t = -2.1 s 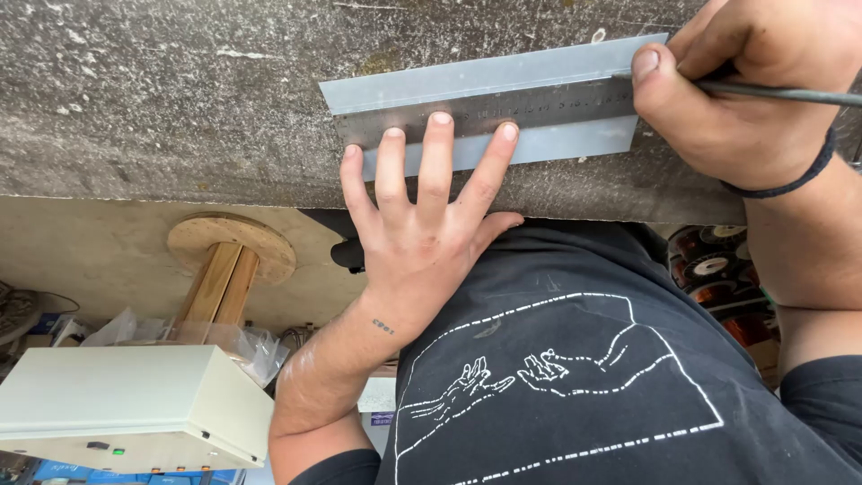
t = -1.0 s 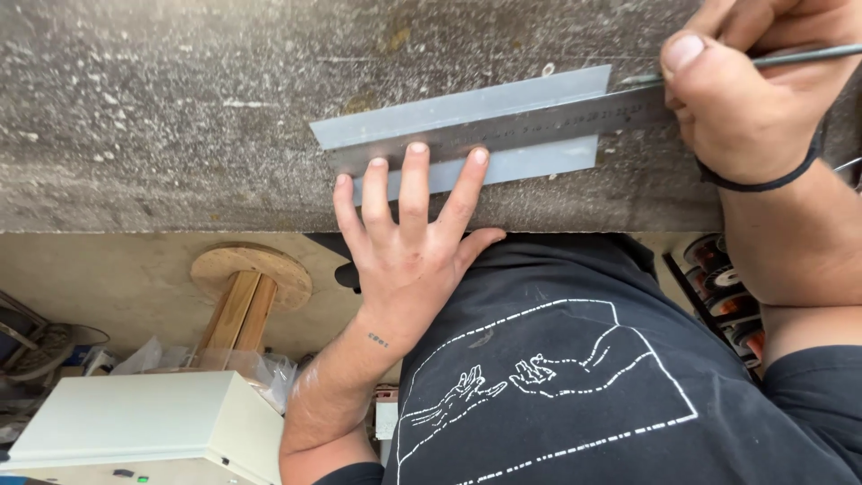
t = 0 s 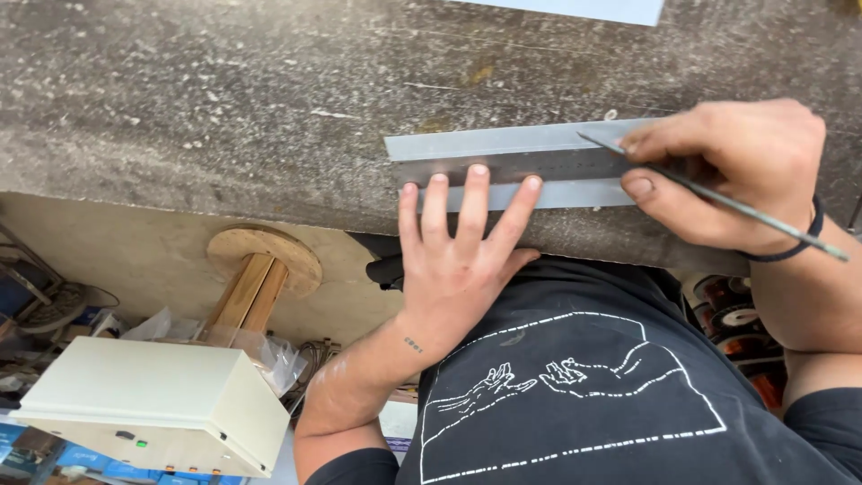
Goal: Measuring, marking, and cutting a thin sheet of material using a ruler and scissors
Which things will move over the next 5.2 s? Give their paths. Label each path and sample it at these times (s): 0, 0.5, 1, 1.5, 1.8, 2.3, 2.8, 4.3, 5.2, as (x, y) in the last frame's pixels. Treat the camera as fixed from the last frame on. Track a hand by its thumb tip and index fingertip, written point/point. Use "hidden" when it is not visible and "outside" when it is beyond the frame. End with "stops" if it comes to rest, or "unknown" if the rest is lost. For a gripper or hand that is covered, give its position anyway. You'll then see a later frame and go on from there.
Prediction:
thin metal scribing rod: (703, 191) (585, 208) (492, 224) (583, 221) (601, 219) (648, 222) (703, 226) (817, 143) (638, 176)
left hand: (553, 240)/(533, 183) (544, 253)/(529, 182) (525, 235)/(493, 187) (547, 253)/(527, 185) (547, 254)/(530, 183) (553, 244)/(533, 184) (552, 239)/(533, 183) (539, 236)/(530, 183) (452, 207)/(482, 186)
right hand: (627, 172)/(636, 155) (555, 212)/(546, 188) (477, 236)/(446, 201) (575, 216)/(531, 200) (589, 213)/(549, 197) (634, 213)/(591, 198) (694, 209)/(643, 201) outside/(796, 107) (604, 207)/(611, 190)

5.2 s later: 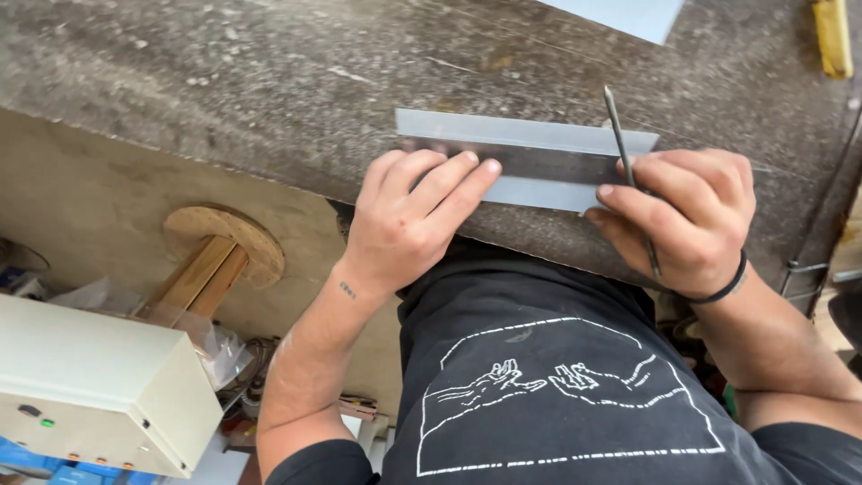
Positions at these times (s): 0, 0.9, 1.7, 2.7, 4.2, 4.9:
thin metal scribing rod: (632, 182) (603, 185) (605, 184) (599, 193) (632, 223) (633, 219)
short steel ruler: (572, 167) (564, 162) (563, 179) stops
translucent plastic strip: (523, 159) (538, 142) (520, 152) (522, 159) (560, 199) (560, 199)
left hand: (461, 182)/(492, 167) (411, 157)/(421, 119) (391, 158)/(413, 162) (407, 166)/(415, 163) (423, 163)/(433, 151) (424, 164)/(436, 146)
right hand: (598, 207)/(605, 193) (597, 194)/(582, 189) (580, 191)/(585, 181) (567, 193)/(579, 186) (610, 247)/(611, 225) (612, 240)/(611, 220)

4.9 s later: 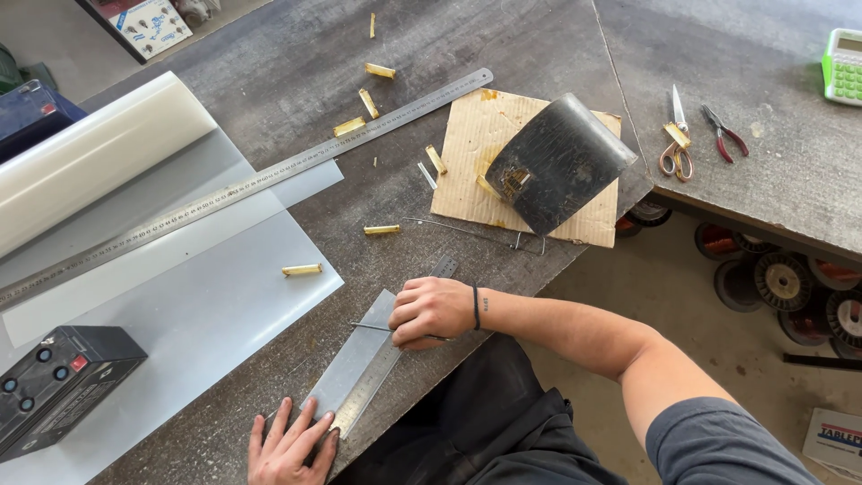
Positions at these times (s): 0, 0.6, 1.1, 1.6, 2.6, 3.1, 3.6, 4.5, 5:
thin metal scribing rod: (397, 331) (398, 331) (397, 331) (398, 330) (396, 331) (399, 333) (397, 332) (410, 331) (395, 356)
short steel ruler: (388, 356) (388, 355) (388, 354) (388, 355) (387, 356) (391, 353) (392, 352) (387, 348) (385, 324)
left hand: (332, 429)/(327, 414) (333, 432)/(329, 415) (333, 431)/(329, 414) (331, 430)/(329, 412) (334, 426)/(331, 413) (332, 426)/(331, 415) (335, 427)/(332, 413) (334, 427)/(330, 410) (331, 397)/(327, 388)
right hand: (398, 347)/(399, 342) (398, 348)/(399, 341) (397, 348)/(399, 342) (397, 348)/(399, 341) (397, 349)/(397, 341) (400, 350)/(398, 342) (400, 350)/(397, 341) (377, 360)/(383, 350) (369, 377)/(363, 370)

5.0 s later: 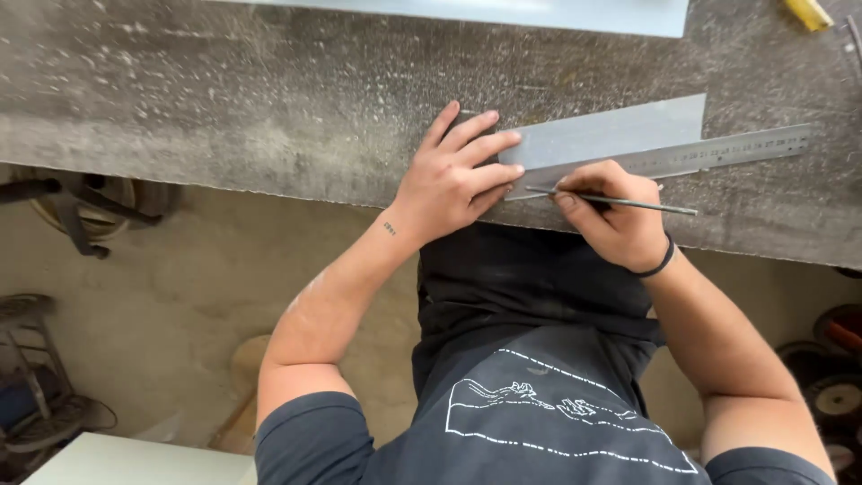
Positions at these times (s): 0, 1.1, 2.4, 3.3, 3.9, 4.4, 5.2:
thin metal scribing rod: (613, 201) (542, 220) (553, 215) stops
short steel ruler: (649, 162) (595, 171) (603, 172) stops
left hand: (516, 182)/(517, 170) (464, 188)/(483, 189) (472, 199)/(484, 196) (468, 197)/(479, 196) (470, 196)/(482, 195) stops
right hand: (562, 196)/(564, 183) (509, 201)/(508, 196) (520, 198)/(513, 196) stops

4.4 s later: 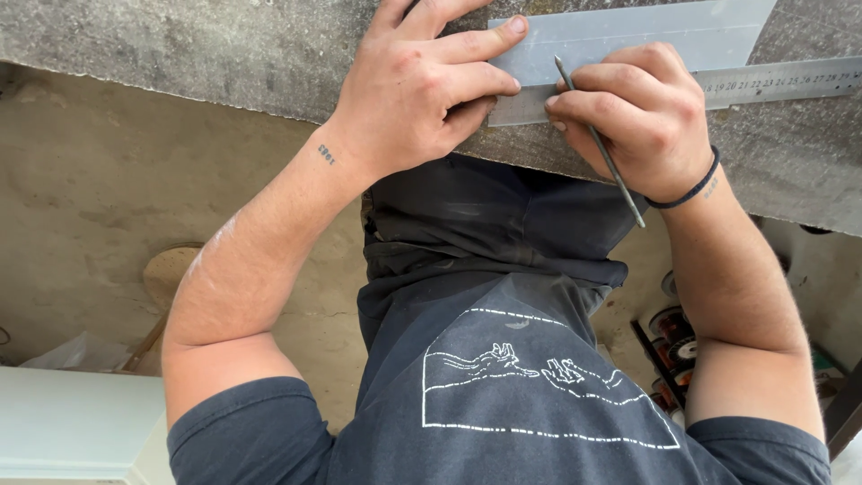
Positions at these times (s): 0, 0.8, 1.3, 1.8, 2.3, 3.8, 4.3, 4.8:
thin metal scribing rod: (598, 141) (599, 138) (599, 140) (601, 138) (610, 144) (593, 197) (606, 199) (619, 195)
short steel ruler: (703, 89) (701, 89) (702, 90) (705, 86) (709, 82) (629, 65) (637, 72) (664, 59)
left hand: (500, 84)/(512, 89) (500, 86)/(509, 89) (498, 85)/(509, 89) (516, 90)/(508, 88) (523, 94)/(526, 90) (515, 73)/(498, 92) (516, 81)/(501, 92) (533, 69)/(515, 85)
right hand: (558, 104)/(556, 103) (559, 97)/(557, 99) (558, 97)/(555, 102) (561, 96)/(556, 102) (564, 115)/(555, 104) (532, 129)/(555, 152) (538, 133)/(564, 159) (565, 128)/(587, 152)

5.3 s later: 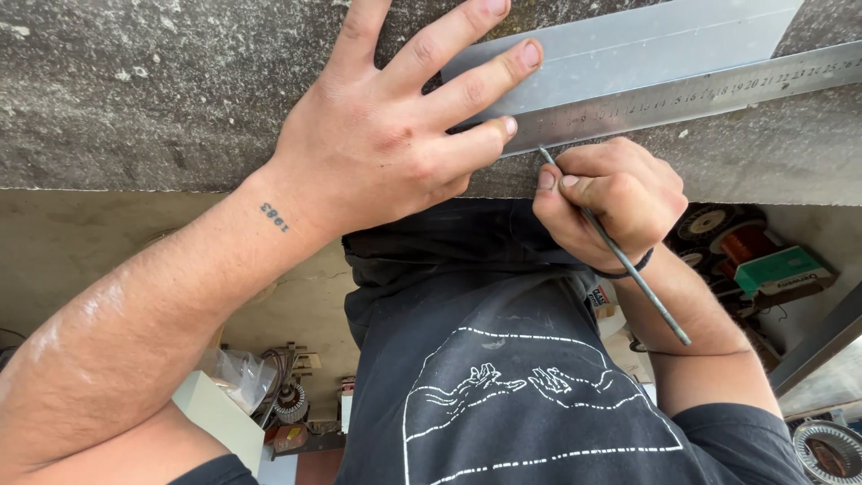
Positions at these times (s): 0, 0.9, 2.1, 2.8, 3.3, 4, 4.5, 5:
thin metal scribing rod: (612, 242) (611, 251) (636, 247) (637, 246) (639, 250) (679, 242) stops
short steel ruler: (669, 102) (674, 120) (694, 110) (691, 110) (686, 116) (710, 122) (708, 114) (686, 119)
left hand: (506, 123)/(483, 136) (477, 128)/(483, 135) (519, 125)/(579, 106) (548, 138)/(578, 109) (557, 134)/(574, 105) (573, 135)/(580, 120) (588, 129)/(572, 108) (565, 201)/(622, 132)
right hand: (547, 160)/(573, 190) (548, 162)/(577, 204) (584, 165)/(609, 194) (584, 162)/(607, 191) (584, 156)/(612, 197) (627, 153)/(640, 200) (622, 154)/(651, 190) (627, 155)/(647, 190)

